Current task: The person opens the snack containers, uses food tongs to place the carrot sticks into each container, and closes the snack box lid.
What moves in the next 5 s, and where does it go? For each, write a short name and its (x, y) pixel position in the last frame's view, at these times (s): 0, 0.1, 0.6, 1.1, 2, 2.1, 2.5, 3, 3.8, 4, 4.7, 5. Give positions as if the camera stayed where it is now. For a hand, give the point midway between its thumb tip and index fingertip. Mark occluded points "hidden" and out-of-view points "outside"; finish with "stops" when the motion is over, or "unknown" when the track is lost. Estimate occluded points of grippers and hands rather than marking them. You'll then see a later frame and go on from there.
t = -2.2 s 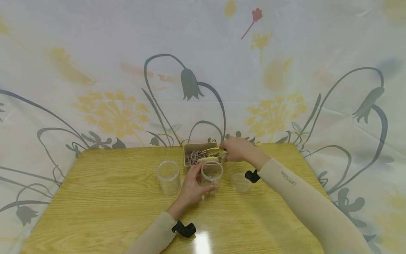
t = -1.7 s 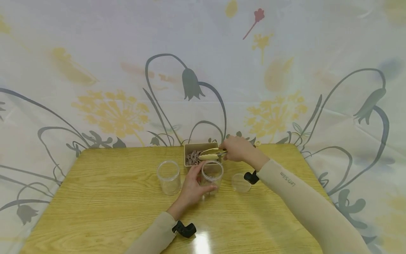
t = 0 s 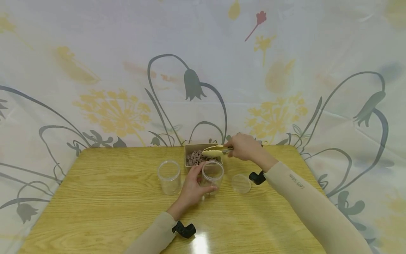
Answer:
yellow-tipped food tongs: (225, 150) (226, 149) (232, 140) (237, 146) (238, 161) (238, 161) (234, 161) (234, 160) (234, 148) (232, 147) (225, 153) (222, 154)
bunch of purplish snack sticks: (203, 153) (203, 152) (203, 144) (204, 150) (208, 166) (208, 167) (207, 169) (208, 170) hidden hidden hidden hidden
right hand: (226, 152) (227, 151) (234, 144) (239, 149) (240, 164) (240, 164) (236, 164) (237, 162) (235, 149) (234, 149) (227, 153) (224, 155)

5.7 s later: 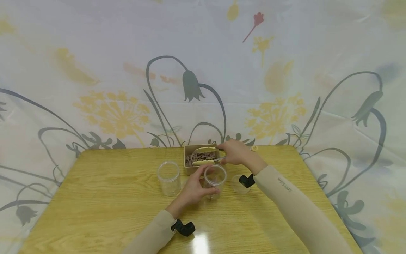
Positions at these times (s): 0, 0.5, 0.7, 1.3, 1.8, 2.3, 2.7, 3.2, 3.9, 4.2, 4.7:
yellow-tipped food tongs: (217, 155) (218, 154) (217, 154) (219, 156) (218, 154) (222, 153) (226, 150) (227, 146) (233, 149) (236, 161) (241, 168)
bunch of purplish snack sticks: hidden hidden hidden hidden hidden (198, 155) (201, 149) (199, 142) (200, 141) (202, 152) (207, 163)
right hand: (218, 156) (220, 155) (220, 155) (222, 156) (221, 156) (224, 155) (228, 152) (228, 147) (234, 151) (237, 162) (242, 170)

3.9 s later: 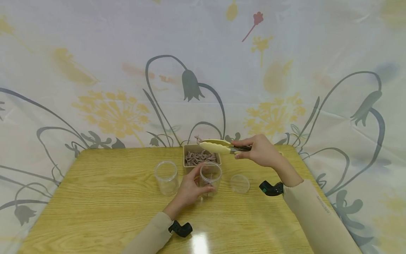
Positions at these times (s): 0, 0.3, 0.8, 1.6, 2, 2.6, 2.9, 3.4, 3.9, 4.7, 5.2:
yellow-tipped food tongs: (232, 148) (235, 160) (241, 167) (241, 167) (241, 167) (242, 163) (240, 157) (231, 154) (226, 151) (220, 151) (222, 152)
bunch of purplish snack sticks: (199, 140) (202, 152) (206, 163) (208, 167) (208, 169) hidden hidden hidden hidden hidden hidden
right hand: (234, 150) (236, 161) (241, 170) (242, 168) (244, 169) (244, 164) (241, 158) (233, 156) (229, 153) (223, 151) (224, 152)

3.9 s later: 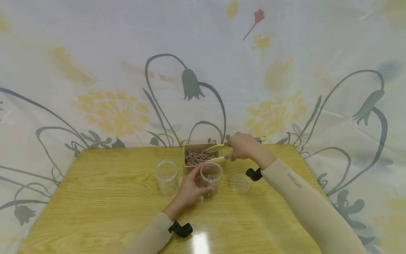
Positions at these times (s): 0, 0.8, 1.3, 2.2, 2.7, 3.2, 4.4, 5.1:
yellow-tipped food tongs: (226, 151) (221, 151) (223, 152) (224, 148) (225, 145) (232, 144) (238, 166) (235, 161)
bunch of purplish snack sticks: hidden hidden (201, 156) (197, 148) (197, 141) (200, 138) (204, 165) (203, 168)
right hand: (229, 152) (224, 151) (224, 152) (225, 149) (227, 145) (235, 146) (240, 166) (237, 163)

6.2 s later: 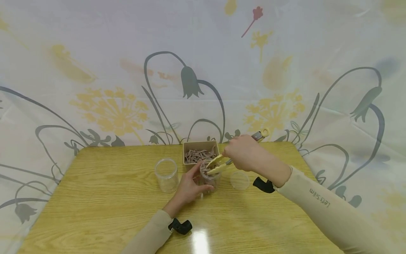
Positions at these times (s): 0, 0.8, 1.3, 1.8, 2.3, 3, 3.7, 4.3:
yellow-tipped food tongs: (228, 158) (230, 145) (229, 143) (220, 148) (213, 149) (210, 152) (214, 149) (223, 144)
bunch of purplish snack sticks: hidden hidden hidden hidden hidden (189, 157) (190, 155) (196, 148)
right hand: (232, 157) (233, 147) (231, 145) (222, 150) (214, 150) (214, 154) (216, 151) (225, 145)

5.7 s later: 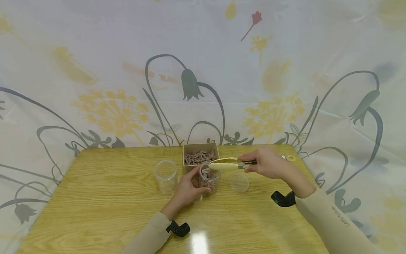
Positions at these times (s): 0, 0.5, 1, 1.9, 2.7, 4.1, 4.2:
yellow-tipped food tongs: (240, 164) (239, 165) (240, 162) (234, 153) (224, 152) (217, 153) (217, 153)
right hand: (242, 165) (241, 166) (242, 163) (236, 154) (226, 153) (220, 153) (220, 154)

